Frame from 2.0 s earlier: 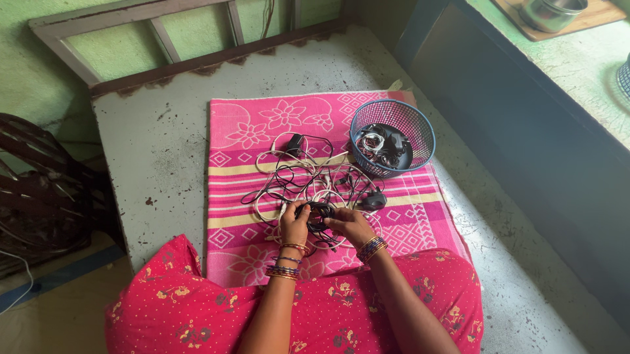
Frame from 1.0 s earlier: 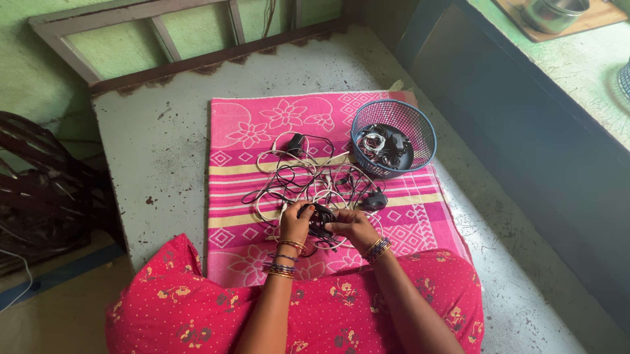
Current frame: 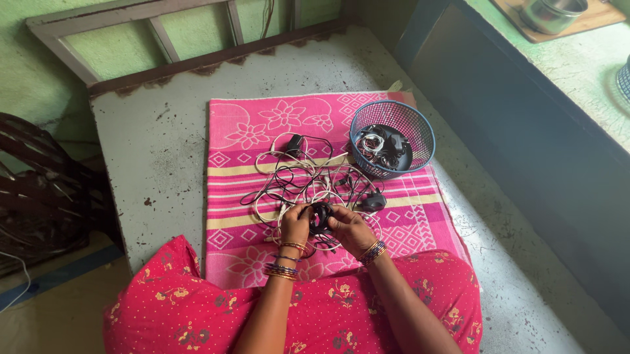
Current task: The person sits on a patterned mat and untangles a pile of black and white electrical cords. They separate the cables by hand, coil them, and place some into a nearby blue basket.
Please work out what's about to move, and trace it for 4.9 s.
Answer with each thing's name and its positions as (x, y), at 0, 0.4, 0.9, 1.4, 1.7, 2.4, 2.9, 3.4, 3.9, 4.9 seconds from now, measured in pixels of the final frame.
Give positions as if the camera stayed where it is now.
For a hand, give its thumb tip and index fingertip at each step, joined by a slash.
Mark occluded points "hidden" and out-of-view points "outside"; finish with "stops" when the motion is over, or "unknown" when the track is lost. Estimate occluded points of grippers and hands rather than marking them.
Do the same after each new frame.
coiled black cable: (318, 217) (319, 213) (320, 214) (319, 218) (316, 216) (323, 213) (339, 213) (399, 166) (393, 173) (393, 160)
left hand: (310, 208)/(313, 207) (319, 206)/(317, 197) (326, 209)/(318, 202) (331, 212)/(318, 205) (332, 218)/(313, 205) (334, 227)/(319, 204) (324, 222)/(321, 196) (316, 242)/(321, 228) (311, 239)/(316, 229) (291, 211)/(293, 209)
right hand: (330, 220)/(324, 209) (327, 221)/(323, 206) (330, 221)/(326, 209) (337, 215)/(347, 200) (332, 217)/(328, 205) (339, 207)/(336, 207) (343, 221)/(343, 212) (396, 172)/(409, 162) (392, 178)/(407, 167) (331, 212)/(334, 210)

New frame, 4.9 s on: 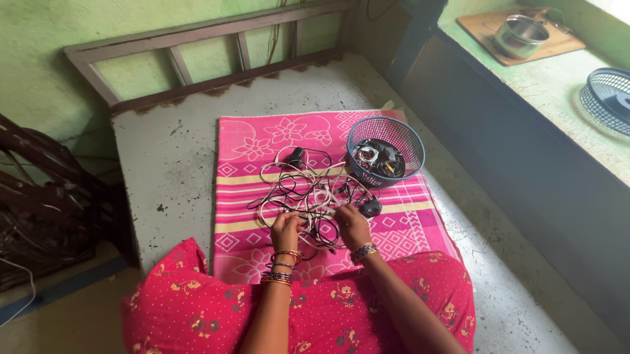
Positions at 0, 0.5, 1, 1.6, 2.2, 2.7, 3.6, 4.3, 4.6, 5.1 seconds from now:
left hand: (295, 215)/(297, 214) (299, 208)/(303, 208) (284, 200)/(284, 198) (289, 205)/(292, 204) (270, 200)/(268, 197) (295, 209)/(300, 208) (294, 215)/(301, 212) (298, 211)/(304, 209) (310, 217)/(317, 219) (306, 220)/(315, 220)
right hand: (334, 216)/(337, 215) (326, 219)/(332, 202) (350, 206)/(351, 207) (344, 208)/(347, 209) (359, 198)/(363, 205) (350, 202)/(351, 202) (341, 212)/(337, 212) (349, 211)/(350, 211) (329, 221)/(334, 220) (340, 213)/(339, 211)

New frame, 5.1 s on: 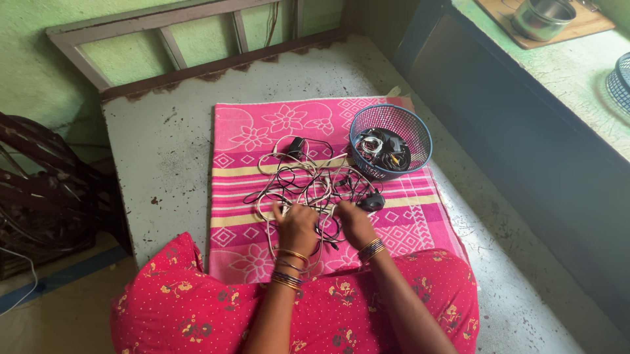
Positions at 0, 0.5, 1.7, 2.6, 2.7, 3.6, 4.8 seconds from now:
left hand: (305, 219)/(313, 219) (316, 215)/(319, 205) (328, 220)/(328, 221) (307, 213)/(308, 215) (317, 217)/(317, 218) stops
right hand: (338, 212)/(338, 210) (327, 221)/(323, 215) (338, 208)/(339, 206) (343, 211)/(340, 200) (333, 217)/(333, 205) (334, 215)/(336, 214) (333, 219)/(328, 221)

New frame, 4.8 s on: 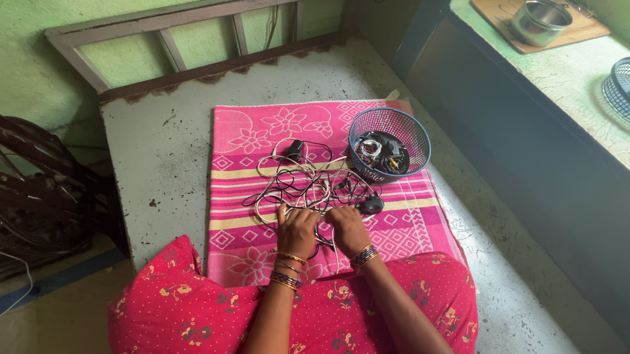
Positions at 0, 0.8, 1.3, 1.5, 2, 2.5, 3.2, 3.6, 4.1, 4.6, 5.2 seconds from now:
left hand: (314, 217)/(316, 218) (293, 208)/(299, 208) (306, 212)/(308, 213) (304, 215)/(309, 215) (294, 210)/(301, 210) (309, 216)/(312, 218) (313, 213)/(310, 216) (316, 215)/(316, 216) (310, 214)/(315, 213) (314, 215)/(319, 212) (306, 204)/(307, 204)
right hand: (334, 218)/(329, 220) (353, 206)/(349, 207) (360, 199)/(359, 201) (342, 210)/(342, 197) (348, 204)/(348, 204) (333, 213)/(332, 200) (343, 212)/(340, 212) (342, 214)/(336, 213) (338, 215)/(332, 215) (340, 214)/(335, 213) (329, 213)/(333, 192)

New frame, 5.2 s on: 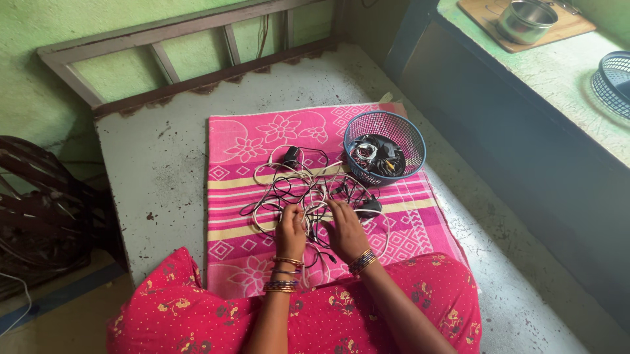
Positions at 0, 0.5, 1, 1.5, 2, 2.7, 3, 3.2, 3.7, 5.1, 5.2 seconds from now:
left hand: (301, 212)/(302, 213) (312, 217)/(312, 217) (297, 217)/(301, 219) (310, 219)/(309, 221) (318, 222)/(316, 223) (318, 223)/(318, 221) (302, 214)/(303, 215) (317, 222)/(316, 221) (310, 224)/(309, 225) (281, 208)/(286, 210) (257, 205)/(261, 206)
right hand: (323, 221)/(327, 200) (346, 209)/(345, 209) (340, 213)/(335, 213) (346, 208)/(346, 206) (332, 220)/(330, 219) (330, 223)/(326, 214) (344, 216)/(339, 214) (326, 228)/(321, 216) (330, 221)/(326, 212) (327, 224)/(328, 222) (336, 221)/(336, 218)

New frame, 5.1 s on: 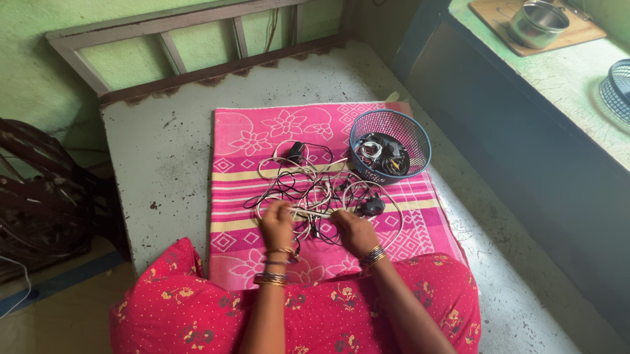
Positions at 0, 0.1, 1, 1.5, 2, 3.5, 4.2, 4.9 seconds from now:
left hand: (286, 202)/(291, 205) (263, 198)/(266, 200) (328, 218)/(328, 206) (291, 202)/(290, 196) (289, 204)/(287, 207) (324, 217)/(327, 212) (304, 213)/(309, 213) (306, 209)/(302, 202)
right hand: (333, 220)/(333, 218) (341, 217)/(342, 215) (339, 216)/(341, 214) (337, 218)/(339, 217) (349, 212)/(353, 212) (333, 221)/(335, 220) (346, 213)/(349, 213) (349, 213)/(352, 213)

